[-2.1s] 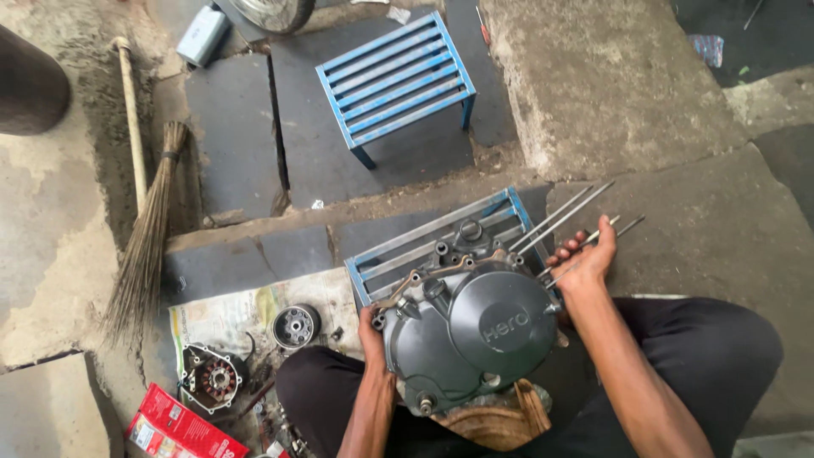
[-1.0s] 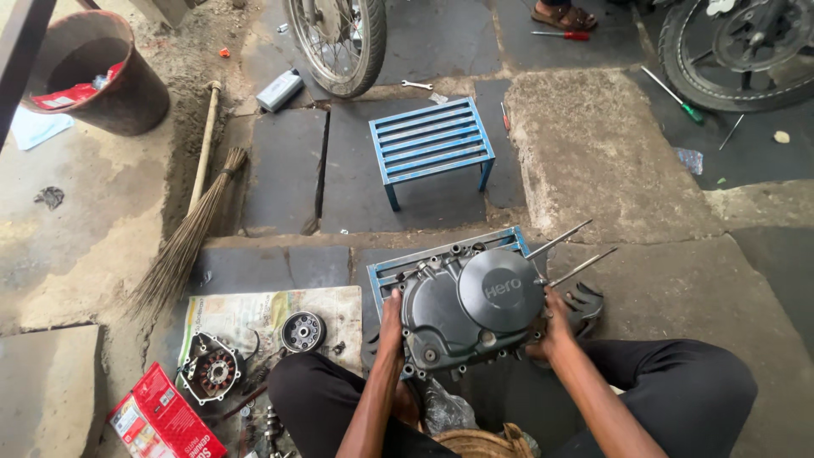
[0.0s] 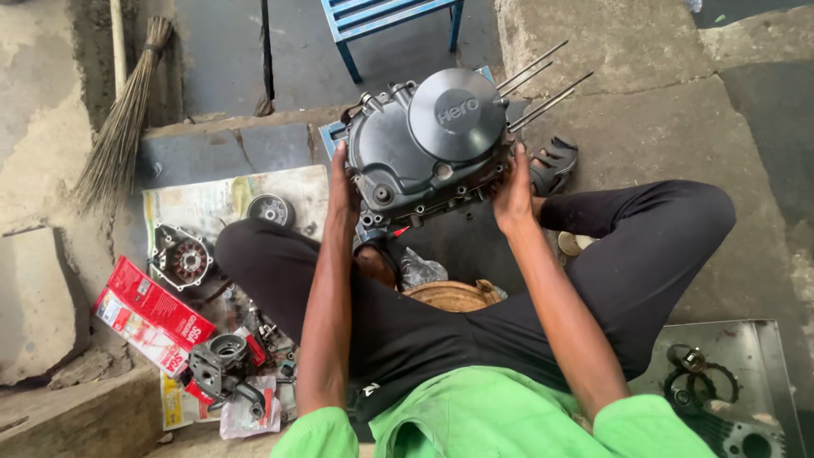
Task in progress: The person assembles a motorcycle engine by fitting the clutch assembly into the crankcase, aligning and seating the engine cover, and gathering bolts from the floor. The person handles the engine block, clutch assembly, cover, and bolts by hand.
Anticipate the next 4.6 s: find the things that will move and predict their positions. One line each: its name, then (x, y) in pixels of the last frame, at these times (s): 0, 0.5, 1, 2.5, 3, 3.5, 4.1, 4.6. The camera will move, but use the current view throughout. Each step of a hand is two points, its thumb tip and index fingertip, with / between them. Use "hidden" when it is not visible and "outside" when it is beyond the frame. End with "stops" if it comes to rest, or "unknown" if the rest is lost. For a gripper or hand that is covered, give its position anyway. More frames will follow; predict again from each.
grey Hero engine crankcase with cover and long studs: (427, 146) (438, 142) (439, 141) (424, 149) (416, 171) (455, 147) (370, 156) (354, 129)
left hand: (341, 134)/(360, 148) (348, 136)/(348, 136) (352, 129)/(349, 134) (378, 224)/(352, 184) (378, 227)/(352, 188) (401, 213)/(367, 182) (404, 203)/(373, 211) (414, 203)/(374, 202)
right hand: (524, 143)/(496, 137) (516, 162)/(498, 148) (513, 163)/(509, 147) (555, 139)/(596, 103) unknown

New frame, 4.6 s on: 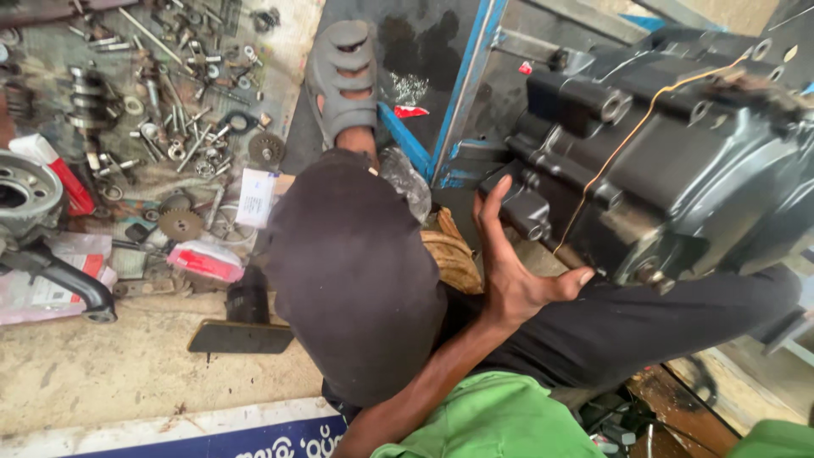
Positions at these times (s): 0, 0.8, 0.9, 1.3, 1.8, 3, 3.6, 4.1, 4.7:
grey Hero engine crankcase with cover and long studs: (661, 163) (644, 166) (659, 173) (619, 154) (546, 127) (538, 160) (587, 114) (566, 133) (560, 160)
left hand: (590, 273)/(501, 186) (586, 269)/(495, 180) (577, 268)/(486, 176) (528, 140)/(450, 76) (474, 70)/(441, 66) (416, 145)/(378, 42) (526, 151)/(496, 21) (504, 186)/(493, 49) (479, 219)/(500, 93)
right hand: (635, 253)/(608, 120) (711, 245)/(694, 90) (751, 243)/(750, 110) (783, 166)/(737, 174) (658, 124)/(638, 112) (628, 172)/(646, 163) (652, 130)/(665, 96) (638, 128)/(651, 89) (636, 146)/(658, 108)

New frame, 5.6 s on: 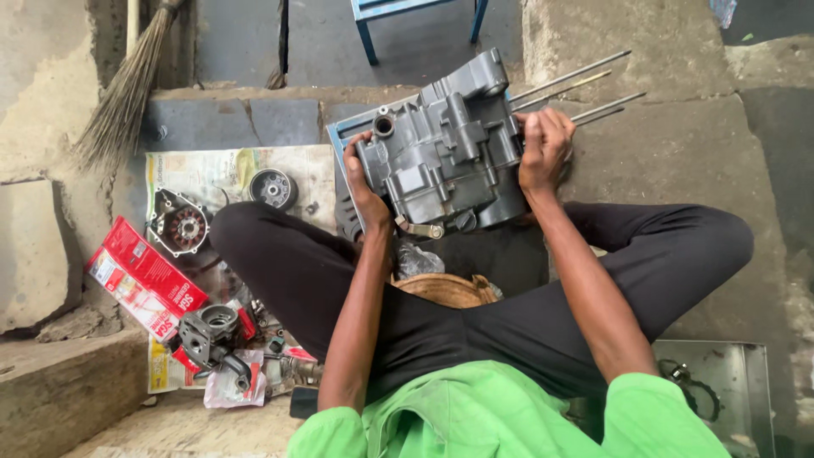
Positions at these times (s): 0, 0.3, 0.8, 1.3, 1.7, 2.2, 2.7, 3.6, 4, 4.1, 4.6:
left hand: (351, 161)/(364, 137) (346, 160)/(362, 135) (375, 202)/(368, 172) (375, 199)/(368, 173) (377, 195)/(371, 170) (441, 225)/(397, 210) (453, 210)/(412, 176) (451, 212)/(418, 168) stops
right hand: (534, 116)/(517, 119) (526, 116)/(513, 119) (540, 117)/(521, 117) (515, 206)/(521, 190) (502, 189)/(509, 171) (513, 196)/(519, 182) (511, 195)/(519, 183) (521, 200)/(533, 182) (524, 204)/(535, 189) (528, 223)/(541, 206) (536, 226)/(545, 210)

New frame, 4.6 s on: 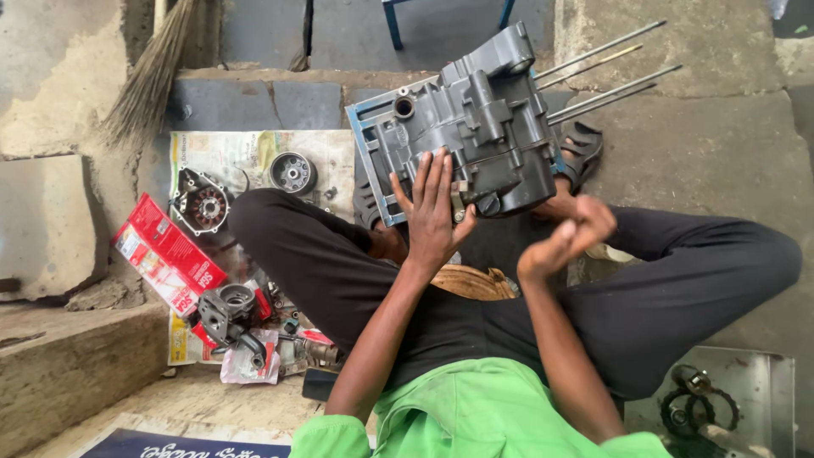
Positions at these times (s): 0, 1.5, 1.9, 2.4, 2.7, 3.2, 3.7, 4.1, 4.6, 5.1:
grey Hero engine crankcase with cover and long studs: (468, 127) (466, 129) (473, 127) (463, 118) (462, 128) (466, 120) (463, 143) stops
left hand: (473, 203)/(447, 156) (472, 206)/(426, 153) (447, 70)/(425, 41) (468, 34)/(460, 55) (467, 38)/(453, 53) (468, 29)/(455, 52) (337, 103)/(336, 123) (375, 121)/(384, 148) (185, 238)/(137, 232) (279, 267)/(271, 266)
right hand: (566, 223)/(577, 207) (569, 211)/(581, 194) (555, 194)/(567, 179) (523, 204)/(541, 183) (530, 213)/(545, 191) (547, 187)/(574, 165) (542, 104)/(542, 105) (549, 126)/(550, 121) unknown

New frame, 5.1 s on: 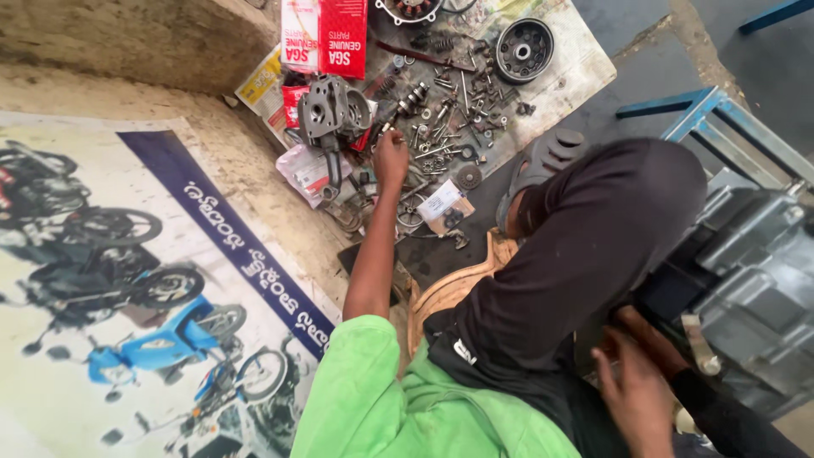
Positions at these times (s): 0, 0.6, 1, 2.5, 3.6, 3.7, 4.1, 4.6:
first handful of steel bolts: hidden hidden hidden hidden (426, 136) (434, 145) (438, 151) (430, 159)
left hand: (406, 130)/(399, 122) (424, 160)/(420, 146) (451, 151)/(452, 138) (380, 99)/(378, 100) (433, 117)/(435, 110) (426, 119)/(439, 114) (429, 126)/(448, 122) (440, 146)/(440, 145)
right hand: (597, 354)/(609, 333) (590, 347)/(595, 339) (592, 352)/(597, 344) (577, 364)/(587, 350) (581, 364)/(588, 372) (582, 363)/(588, 366) (579, 352)/(587, 351) (580, 350)/(584, 349)

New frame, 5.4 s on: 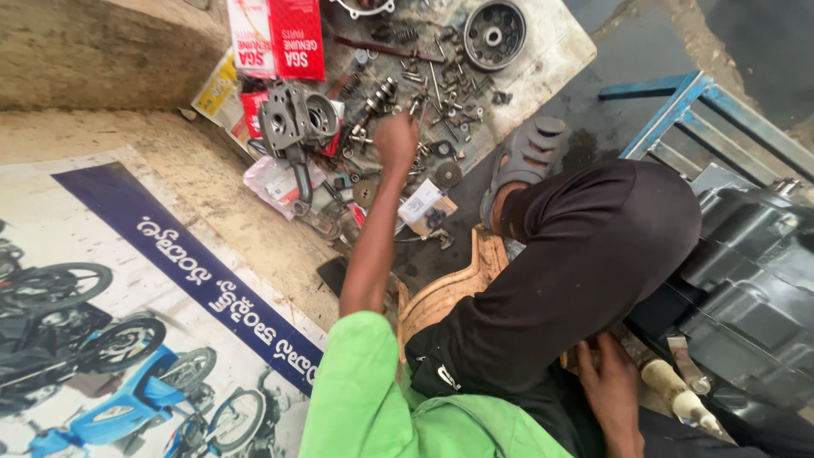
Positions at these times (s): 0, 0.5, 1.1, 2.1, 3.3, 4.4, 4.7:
first handful of steel bolts: hidden hidden (614, 367) (594, 359) hidden hidden hidden
second handful of steel bolts: hidden hidden hidden hidden hidden (399, 142) (382, 146)
left hand: (415, 111)/(411, 113) (632, 399)/(632, 378) (491, 205)/(494, 196) (415, 120)/(415, 118) (392, 126)/(376, 115) (399, 134)/(407, 130) (394, 140)/(392, 129)
right hand: (582, 343)/(589, 333) (670, 371)/(646, 363) (632, 322)/(620, 355) (609, 328)/(596, 329) (576, 259)/(566, 258) (568, 251)/(557, 238) (573, 264)/(569, 249)

